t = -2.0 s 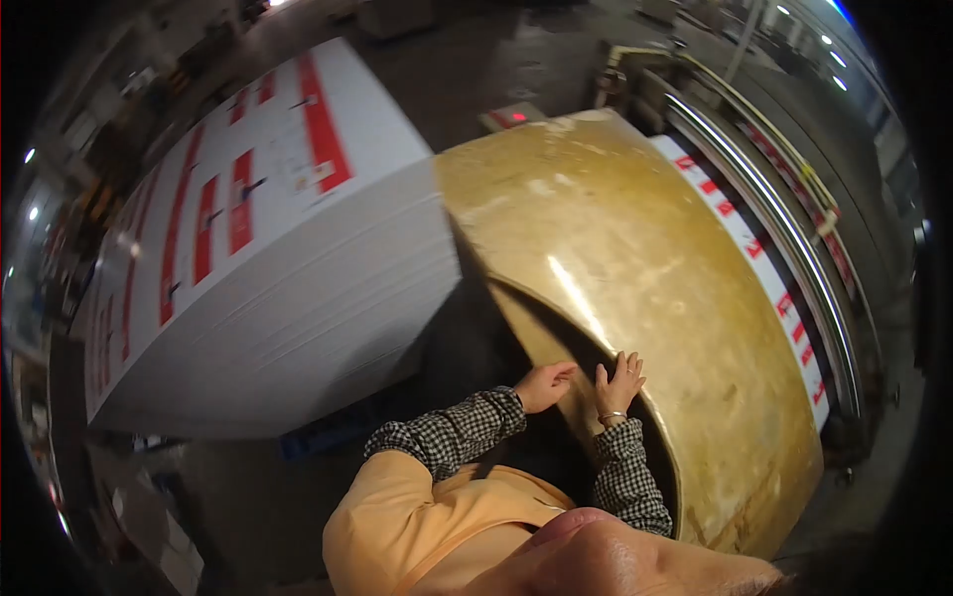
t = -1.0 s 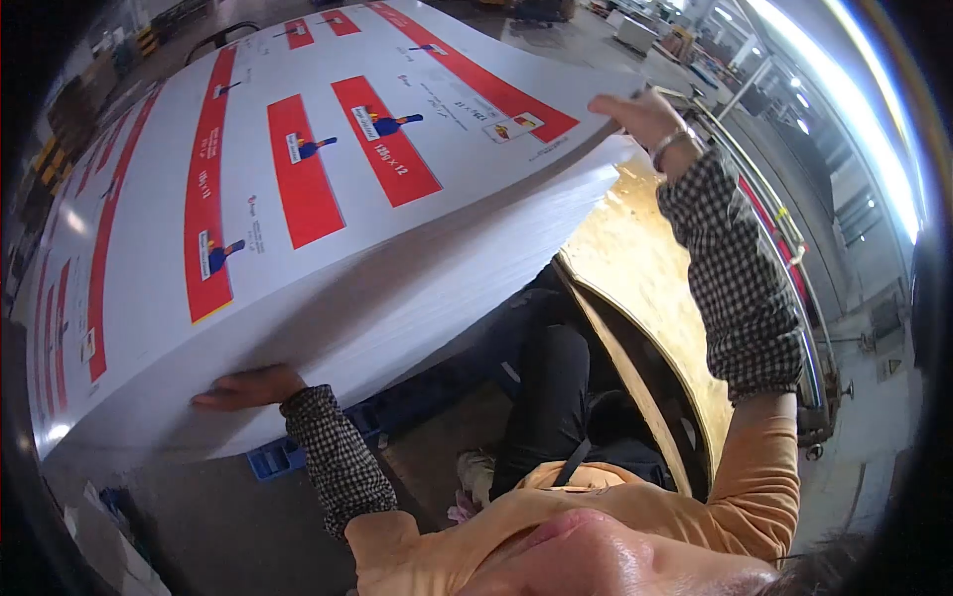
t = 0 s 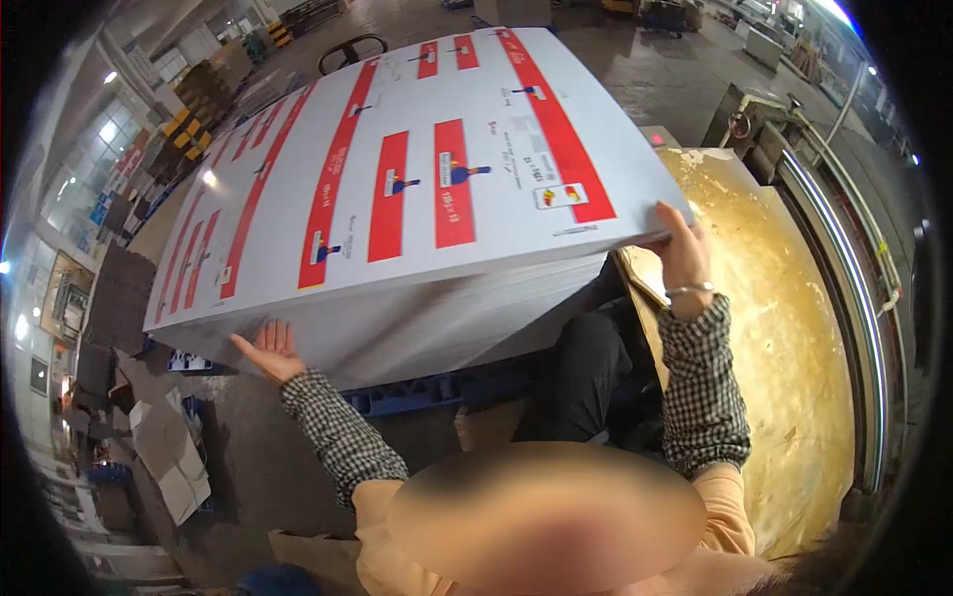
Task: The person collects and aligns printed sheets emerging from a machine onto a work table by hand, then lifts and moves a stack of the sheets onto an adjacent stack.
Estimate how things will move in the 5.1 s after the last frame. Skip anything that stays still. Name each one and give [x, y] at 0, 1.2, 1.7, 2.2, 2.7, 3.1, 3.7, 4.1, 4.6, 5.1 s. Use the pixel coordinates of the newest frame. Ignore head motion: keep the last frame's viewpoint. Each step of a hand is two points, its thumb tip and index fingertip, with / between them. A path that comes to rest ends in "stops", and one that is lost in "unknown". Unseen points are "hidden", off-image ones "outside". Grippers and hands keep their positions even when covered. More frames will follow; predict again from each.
batch of red and white printed sheets: [357, 164] [483, 181] [574, 178] [573, 162] [592, 181] [598, 182] [569, 128] [602, 216] [607, 196] [595, 189]
left hand: [236, 337]/[261, 331] [380, 159]/[379, 144] [456, 166]/[455, 167] [471, 173]/[478, 184] [441, 95]/[432, 98] [441, 109]/[430, 110] [444, 68]/[436, 69] [443, 86]/[437, 87] [429, 104]/[421, 113] [435, 101]/[428, 104]
right hand: [666, 202]/[654, 203] [692, 510]/[693, 508] [632, 524]/[629, 522] unknown

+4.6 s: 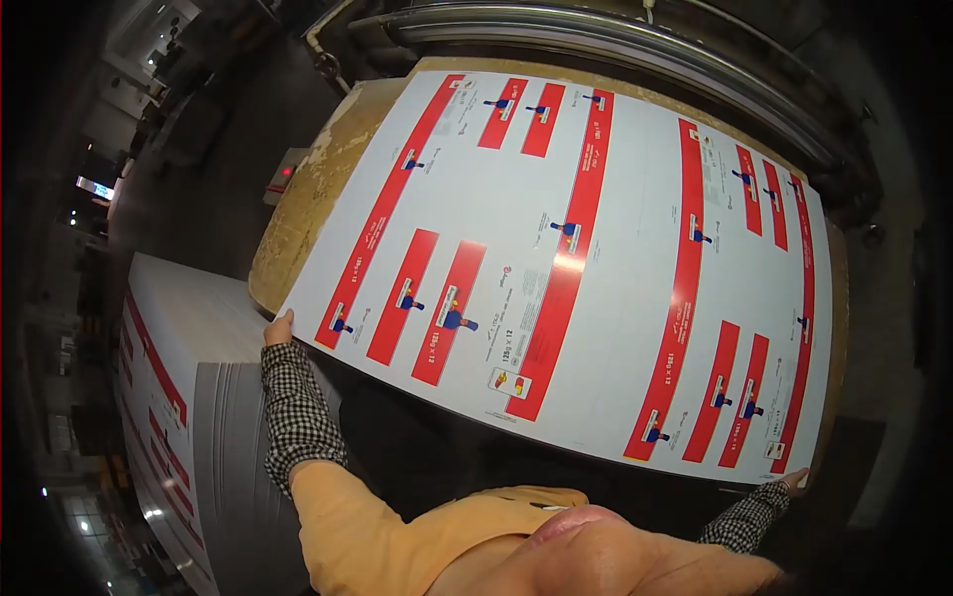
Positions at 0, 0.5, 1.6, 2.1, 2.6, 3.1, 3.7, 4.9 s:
batch of red and white printed sheets: [625, 261] [616, 271] [615, 296] [641, 282] [624, 281] [619, 266] [626, 282] [579, 391]
left hand: [289, 307]/[290, 319] [296, 301]/[290, 308] [531, 426]/[542, 435] [546, 425]/[553, 415] [545, 424]/[549, 411] [540, 425]/[545, 416] stops
right hand: [807, 466]/[790, 480] [801, 464]/[783, 481] [801, 460]/[786, 484] [797, 455]/[777, 469] [800, 451]/[783, 470] [791, 446]/[777, 463] [795, 452]/[784, 471] [586, 443]/[589, 431]

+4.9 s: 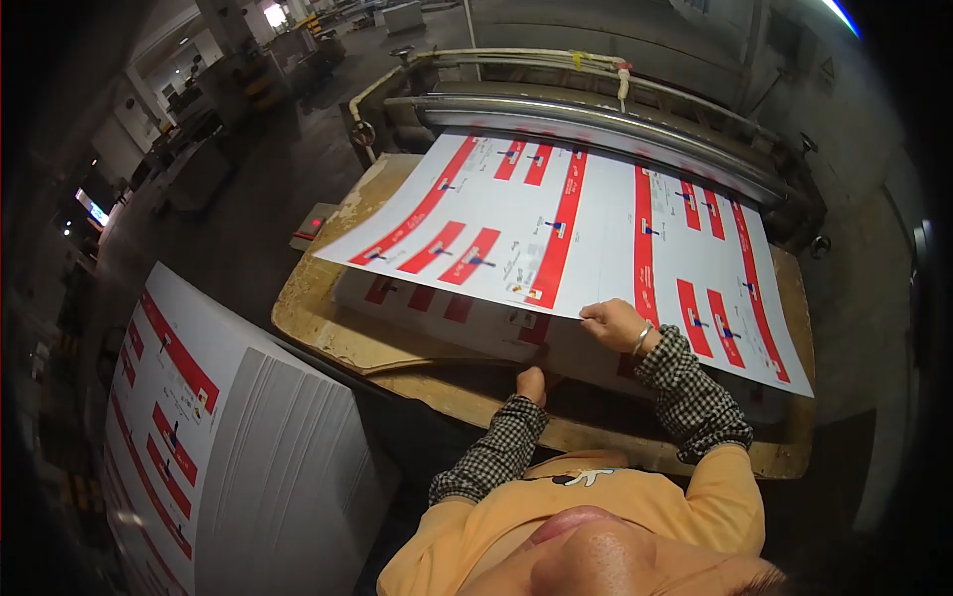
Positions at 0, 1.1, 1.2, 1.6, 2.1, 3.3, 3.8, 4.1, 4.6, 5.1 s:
batch of red and white printed sheets: [573, 328] [577, 349] [581, 346] [564, 346] [596, 263] [569, 353] [566, 360] [582, 302] [581, 339] [571, 334]
red and white printed sheet: [600, 238] [609, 156] hidden hidden hidden hidden hidden hidden hidden hidden
red and white printed sheet: hidden [599, 246] [599, 235] [604, 235] [610, 171] hidden hidden hidden hidden hidden
red and white printed sheet: hidden hidden hidden hidden hidden [600, 258] [605, 247] [607, 208] hidden hidden
red and white printed sheet: hidden hidden hidden hidden hidden hidden hidden hidden [603, 235] [607, 213]
right hand: [586, 324]/[587, 321] [580, 343]/[576, 334] [585, 326]/[578, 319] [578, 341]/[578, 328] [577, 362]/[566, 331] [586, 353]/[577, 334] [584, 358]/[579, 344] [573, 327]/[578, 303] [597, 329]/[593, 321] [582, 317]/[588, 303]

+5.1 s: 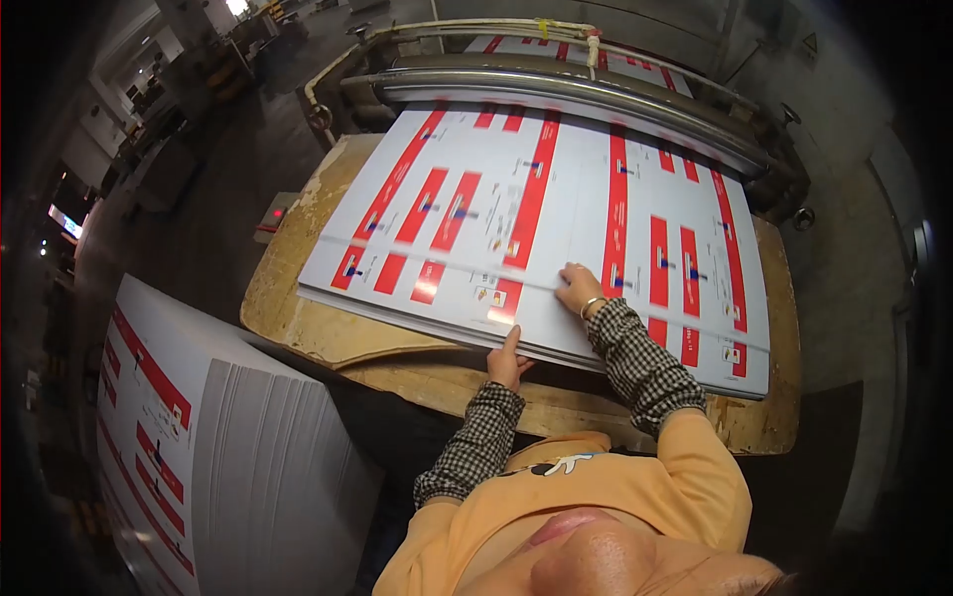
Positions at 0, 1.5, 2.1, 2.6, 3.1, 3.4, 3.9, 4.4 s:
batch of red and white printed sheets: [543, 316] [567, 245] [546, 348] [568, 236] [544, 338] [546, 336] [544, 347] [542, 349]
red and white printed sheet: hidden [568, 245] [572, 223] [577, 153] hidden hidden hidden hidden
red and white printed sheet: hidden hidden hidden [568, 236] [571, 212] [573, 209] [578, 144] hidden
right hand: [554, 297]/[560, 281] [555, 355]/[545, 313] [562, 340]/[555, 325] [550, 358]/[541, 310] [563, 333]/[554, 321] [561, 321]/[557, 312] [559, 342]/[549, 318] [555, 346]/[550, 329]

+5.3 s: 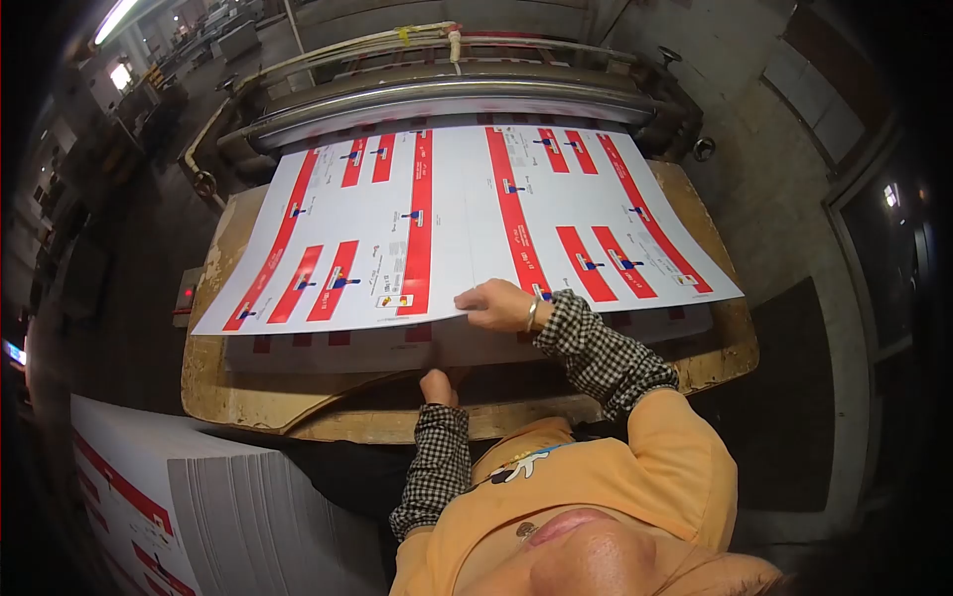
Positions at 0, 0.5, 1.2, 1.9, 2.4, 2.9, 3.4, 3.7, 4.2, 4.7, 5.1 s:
batch of red and white printed sheets: [469, 343] [468, 320] [472, 340] [460, 255] [461, 346] [462, 349] [458, 352] [467, 344] [454, 319] [462, 331] [465, 351]
red and white printed sheet: [466, 221] [461, 190] hidden hidden hidden hidden hidden hidden hidden hidden hidden
red and white printed sheet: hidden hidden [449, 220] [446, 161] hidden hidden hidden hidden hidden hidden hidden
red and white printed sheet: hidden hidden hidden [460, 255] [457, 224] [456, 220] [442, 155] hidden hidden hidden hidden
red and white printed sheet: hidden hidden hidden hidden hidden hidden [458, 243] [448, 220] [454, 194] hidden hidden
right hand: [471, 316]/[467, 311] [465, 292]/[472, 283] [472, 326]/[458, 313] [469, 358]/[451, 322] [475, 336]/[471, 330] [471, 332]/[468, 325] [466, 343]/[453, 322] [466, 327]/[452, 314] [457, 305]/[459, 281] [474, 316]/[464, 304] [478, 338]/[466, 324]

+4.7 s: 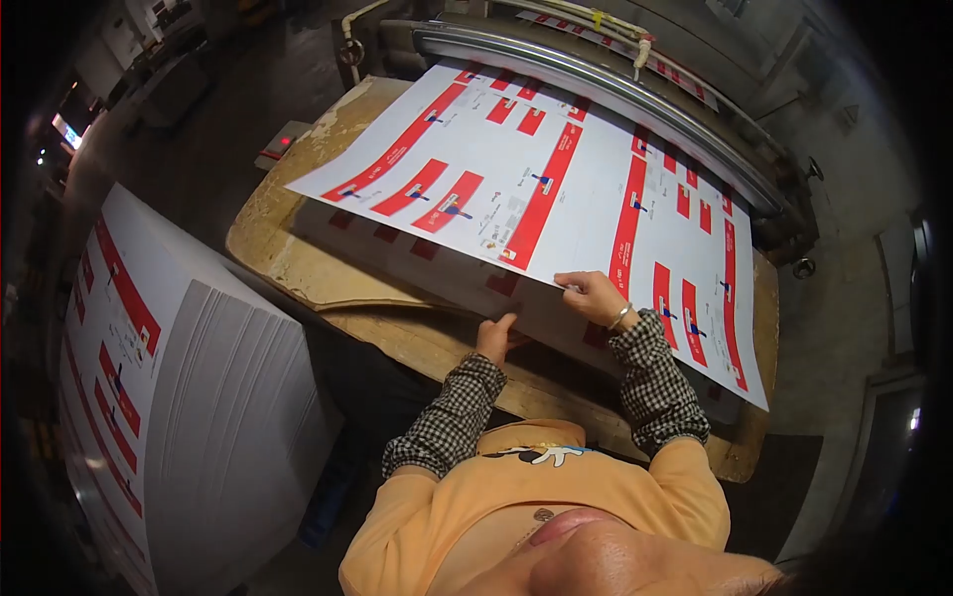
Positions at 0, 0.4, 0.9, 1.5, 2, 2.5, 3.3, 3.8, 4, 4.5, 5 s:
batch of red and white printed sheets: [543, 305] [535, 325] [583, 228] [537, 330] [584, 246] [542, 321] [589, 229] [545, 324] [534, 315] [545, 237] [500, 319]
red and white printed sheet: [591, 201] [594, 204] [612, 143] hidden hidden hidden hidden hidden hidden hidden hidden
red and white printed sheet: hidden hidden [583, 228] [601, 211] [617, 155] hidden hidden hidden hidden hidden hidden
red and white printed sheet: hidden hidden hidden hidden [585, 246] [600, 207] [616, 135] hidden hidden hidden hidden
red and white printed sheet: hidden hidden hidden hidden hidden hidden [589, 229] [596, 207] [593, 200] [588, 154] hidden
red and white printed sheet: hidden hidden hidden hidden hidden hidden hidden hidden hidden [546, 236] [568, 229]
left hand: [517, 312]/[521, 311] [513, 311]/[518, 313] [521, 316]/[524, 316] [514, 314]/[518, 316] [520, 312]/[521, 312] [512, 317]/[520, 315] [521, 319]/[526, 318] [512, 318]/[518, 314] [515, 306]/[519, 311] [516, 335]/[522, 331] [506, 329]/[510, 330]
right hand: [568, 298]/[562, 283] [555, 320]/[549, 302] [539, 335]/[539, 289] [552, 324]/[549, 306] [533, 338]/[539, 288] [558, 311]/[551, 293] [540, 326]/[543, 289] [554, 318]/[550, 301] [549, 310]/[547, 298] [546, 340]/[540, 304] [546, 336]/[539, 320]

